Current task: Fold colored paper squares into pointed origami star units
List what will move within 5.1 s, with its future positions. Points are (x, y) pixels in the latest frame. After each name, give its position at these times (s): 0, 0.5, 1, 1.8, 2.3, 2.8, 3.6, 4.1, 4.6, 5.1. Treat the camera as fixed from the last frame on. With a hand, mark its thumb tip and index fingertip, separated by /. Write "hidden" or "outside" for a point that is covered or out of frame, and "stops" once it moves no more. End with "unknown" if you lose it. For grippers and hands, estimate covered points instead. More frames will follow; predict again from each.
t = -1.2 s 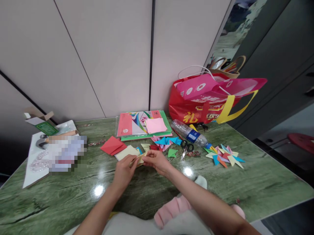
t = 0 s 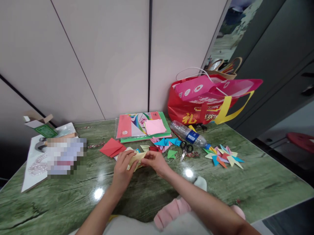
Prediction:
pale yellow origami paper: (137, 159) (138, 159) (138, 167) (137, 168) (136, 168) (138, 169) (138, 162) (141, 157) (141, 160) (143, 160)
left hand: (137, 159)/(138, 154) (139, 161)/(142, 158) (139, 159)/(137, 157) (140, 162)/(137, 158) (141, 163)/(137, 157) (141, 163)/(137, 161) (140, 162)/(141, 161) (143, 162)/(138, 156) (146, 166)/(143, 161) (146, 168)/(146, 168)
right hand: (141, 161)/(142, 158) (140, 162)/(143, 160) (140, 163)/(144, 156) (141, 163)/(139, 162) (141, 166)/(140, 164) (143, 169)/(140, 165) (141, 165)/(145, 160) (142, 163)/(141, 157) (142, 161)/(142, 159) (140, 165)/(142, 165)

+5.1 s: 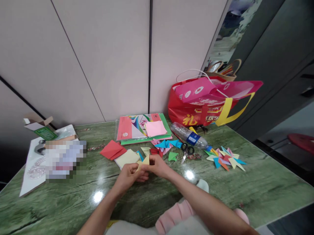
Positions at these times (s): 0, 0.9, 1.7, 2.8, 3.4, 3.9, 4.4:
pale yellow origami paper: (144, 163) (146, 163) (145, 165) (140, 166) (138, 166) (138, 164) (137, 164)
left hand: (148, 171)/(147, 171) (150, 173)/(152, 170) (149, 171)/(149, 173) (145, 164)/(143, 168) (142, 161)/(140, 171) (138, 161)/(140, 161) (141, 163)/(141, 161)
right hand: (140, 169)/(143, 168) (142, 165)/(145, 165) (142, 161)/(144, 166) (141, 166)/(143, 162) (142, 169)/(141, 162) (148, 161)/(140, 163) (142, 166)/(141, 162)

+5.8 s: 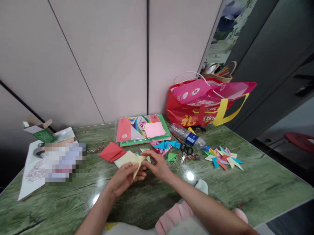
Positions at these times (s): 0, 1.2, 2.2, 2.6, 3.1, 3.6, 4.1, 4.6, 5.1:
pale yellow origami paper: (138, 163) (142, 172) (141, 175) (141, 174) (139, 169) (139, 165) (139, 164) (141, 161) (141, 161)
left hand: (141, 165)/(144, 165) (140, 166)/(139, 162) (142, 168)/(140, 169) (140, 167)/(140, 168) (141, 169)/(144, 170) (140, 165)/(137, 158) (139, 162)/(138, 166) (142, 165)/(142, 167) (144, 168)/(142, 163)
right hand: (143, 162)/(141, 154) (142, 165)/(139, 162) (140, 167)/(140, 166) (140, 167)/(140, 159) (140, 163)/(141, 161) (143, 161)/(144, 159) (141, 169)/(144, 159) (142, 164)/(140, 161) (142, 163)/(142, 163)

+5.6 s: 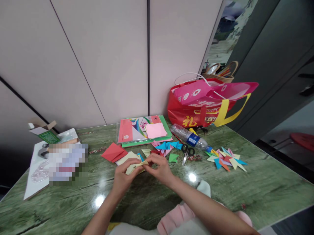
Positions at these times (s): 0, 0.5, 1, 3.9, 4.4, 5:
pale yellow origami paper: (141, 164) (141, 166) (143, 167) (155, 146) (154, 142) (150, 148)
right hand: (143, 165)/(142, 166) (144, 166)/(141, 166) (145, 167)/(142, 168) (153, 152)/(153, 148) (153, 152)/(152, 151) (147, 176)/(143, 177)

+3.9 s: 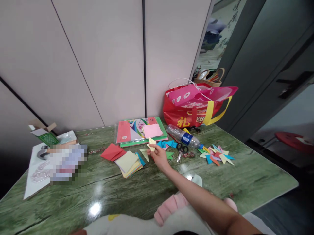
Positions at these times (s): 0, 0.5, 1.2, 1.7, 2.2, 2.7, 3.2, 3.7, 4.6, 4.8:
pale yellow origami paper: (127, 161) (127, 161) (131, 157) (130, 158) (130, 152) (133, 153) (136, 149) (137, 152) stops
right hand: (150, 150)/(150, 146) (150, 150)/(149, 149) (144, 173)/(140, 174) (143, 173)/(140, 175) (133, 160)/(129, 154) (135, 164)/(134, 150) (136, 159)/(135, 154) (137, 155)/(137, 152) stops

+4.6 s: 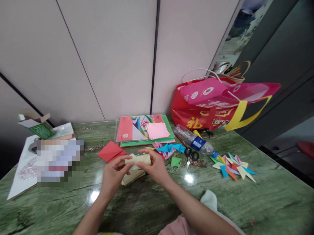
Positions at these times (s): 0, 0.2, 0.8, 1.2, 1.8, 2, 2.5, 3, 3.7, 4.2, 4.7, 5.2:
left hand: (135, 163)/(132, 158) (135, 163)/(133, 156) (135, 163)/(134, 157) (134, 162)/(133, 158) (134, 163)/(132, 159) (134, 163)/(132, 158) (134, 163)/(132, 158) (134, 162)/(133, 157) (135, 163)/(133, 159) (135, 165)/(135, 161) (140, 167)/(138, 162) (139, 168)/(136, 164)
right hand: (138, 164)/(139, 154) (138, 164)/(139, 155) (138, 164)/(139, 157) (138, 164)/(140, 155) (140, 159)/(142, 155) (140, 160)/(142, 155) (140, 159)/(142, 155) (140, 160)/(143, 155) (140, 160)/(143, 156) (139, 161)/(138, 161) stops

